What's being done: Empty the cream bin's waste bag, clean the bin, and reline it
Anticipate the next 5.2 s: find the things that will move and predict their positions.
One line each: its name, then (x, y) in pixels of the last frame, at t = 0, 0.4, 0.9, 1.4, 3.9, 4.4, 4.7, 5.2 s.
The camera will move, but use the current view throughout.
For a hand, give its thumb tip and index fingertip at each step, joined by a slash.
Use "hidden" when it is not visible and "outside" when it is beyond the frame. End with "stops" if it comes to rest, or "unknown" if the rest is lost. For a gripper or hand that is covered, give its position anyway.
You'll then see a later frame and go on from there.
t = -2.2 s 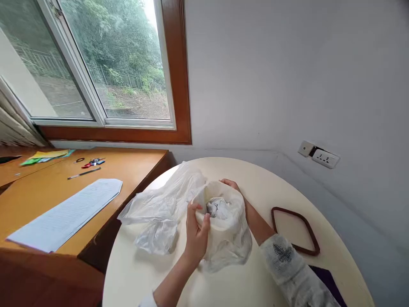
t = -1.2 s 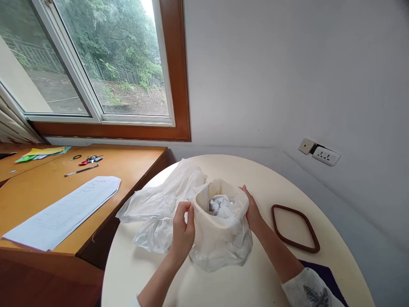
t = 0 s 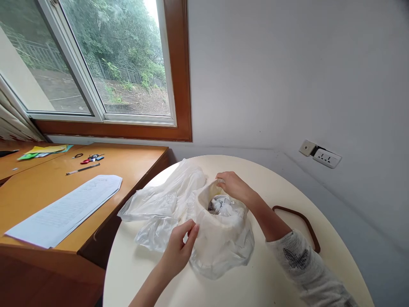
cream bin lined with a white plastic bag: (222, 229) (222, 229) (220, 231) (221, 233) (223, 236) (223, 237) (222, 238) (220, 244)
left hand: (197, 226)/(187, 240) (195, 222)/(189, 236) (208, 188)/(200, 201) (206, 190)/(196, 202) (224, 241)/(206, 207) unknown

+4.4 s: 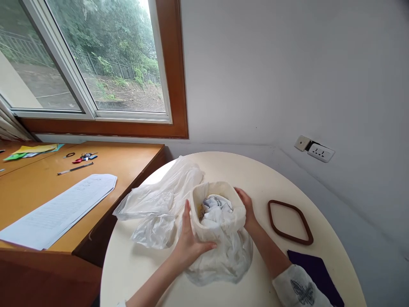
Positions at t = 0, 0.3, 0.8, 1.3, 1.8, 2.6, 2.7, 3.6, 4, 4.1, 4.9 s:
cream bin lined with a white plastic bag: (220, 232) (216, 235) (214, 241) (214, 241) (213, 242) (214, 239) (214, 240) (213, 235) (215, 237) (214, 237) (219, 225)
right hand: (234, 192)/(227, 191) (233, 210)/(226, 199) (218, 235)/(221, 234) (221, 239)/(226, 239) (223, 236)/(227, 237) (222, 236)/(228, 234) (221, 237)/(228, 234) (233, 175)/(219, 173) (234, 183)/(219, 180) (235, 184)/(221, 181) (267, 222)/(268, 213)

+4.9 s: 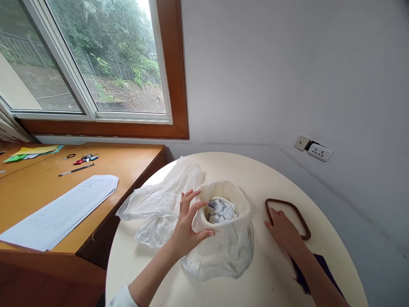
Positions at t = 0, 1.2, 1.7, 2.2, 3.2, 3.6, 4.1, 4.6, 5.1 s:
brown square bin rim ring: (288, 219) (237, 162) (234, 161) (232, 166) (229, 182) (229, 188) (229, 190) stops
left hand: (216, 232)/(208, 205) (209, 185)/(204, 174) (212, 186)/(209, 182) (224, 194)/(225, 197) (211, 186)/(202, 206) (212, 191)/(203, 211) (213, 191)/(203, 211) (213, 193)/(203, 211) (215, 193)/(202, 205)
right hand: (268, 221)/(269, 212) (272, 177)/(263, 185) (264, 171)/(256, 180) (245, 183)/(232, 185) (250, 177)/(245, 166) (250, 180)/(241, 175) (248, 183)/(241, 182) (249, 184)/(243, 187) (249, 185)/(244, 192)

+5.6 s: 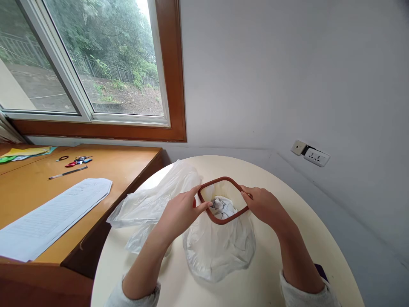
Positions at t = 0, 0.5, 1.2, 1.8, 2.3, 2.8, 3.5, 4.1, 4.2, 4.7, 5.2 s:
cream bin lined with a white plastic bag: (220, 234) (220, 234) (220, 234) (220, 234) (220, 234) (220, 234) (218, 233) (220, 236) (220, 238) (230, 241) (229, 225)
left hand: (210, 201)/(205, 189) (211, 201)/(206, 192) (211, 201)/(206, 193) (219, 218)/(205, 188) (221, 219)/(206, 190) (222, 219)/(207, 191) (220, 220)/(209, 188) (221, 217)/(205, 190) (221, 216)/(204, 191) (217, 228)/(218, 204) (232, 224)/(239, 203)
right hand: (245, 192)/(240, 196) (244, 192)/(241, 198) (244, 192)/(240, 199) (244, 192)/(238, 192) (244, 192)/(238, 194) (224, 189)/(222, 175) (217, 195)/(218, 179) unknown

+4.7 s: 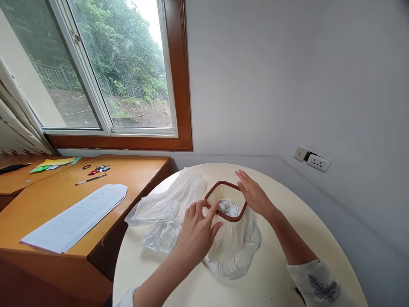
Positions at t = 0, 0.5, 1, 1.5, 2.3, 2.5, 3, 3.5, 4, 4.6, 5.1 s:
cream bin lined with a white plastic bag: (230, 231) (230, 220) (221, 202) (218, 194) (216, 190) (216, 191) (216, 188) (216, 188) (212, 189) stops
brown square bin rim ring: (226, 201) (227, 192) (219, 179) (215, 172) (212, 170) stops
purple cloth: (304, 256) (304, 256) (295, 271) (282, 265) (235, 245) (224, 238) (207, 227) (199, 224) (200, 230) (201, 225) (201, 225)
left hand: (220, 222)/(220, 202) (233, 220)/(239, 202) (227, 200)/(230, 184) (222, 191)/(224, 177) (220, 187)/(221, 173) (220, 187)/(221, 173) (220, 186)/(221, 173) (219, 187)/(220, 173) (211, 205)/(213, 188) (203, 282)/(213, 255) (207, 289)/(215, 258)
right hand: (239, 183)/(236, 173) (285, 249)/(284, 226) (289, 271)/(289, 248) (277, 266)/(278, 243) (230, 247)/(228, 226) (218, 240)/(217, 222) (199, 231)/(201, 215) (189, 224)/(192, 215) (202, 239)/(196, 228) (242, 286)/(237, 254) (240, 286)/(234, 254)

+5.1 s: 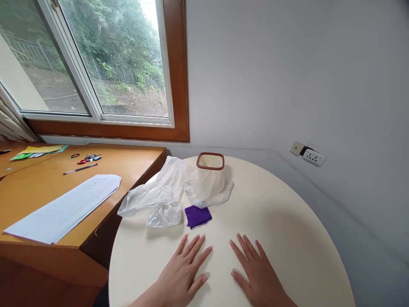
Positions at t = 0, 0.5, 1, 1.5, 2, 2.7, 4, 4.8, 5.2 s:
cream bin lined with a white plastic bag: (210, 181) (210, 181) (210, 181) (206, 182) (210, 181) (208, 196) (202, 204) (205, 205) (205, 206)
brown square bin rim ring: (210, 161) (210, 161) (210, 161) (210, 161) (214, 163) (208, 164) (207, 170) (210, 174) (214, 173)
left hand: (204, 276)/(213, 248) (206, 274)/(214, 247) (208, 266)/(214, 247) (204, 267)/(212, 249) (204, 245)/(213, 237) unknown
right hand: (236, 272)/(231, 243) (235, 269)/(229, 242) (230, 238)/(221, 228) (214, 173)/(212, 167) (217, 175)/(215, 175) (221, 177)/(220, 178) (217, 183)/(216, 184) (213, 184)/(210, 190) (220, 178)/(217, 183)

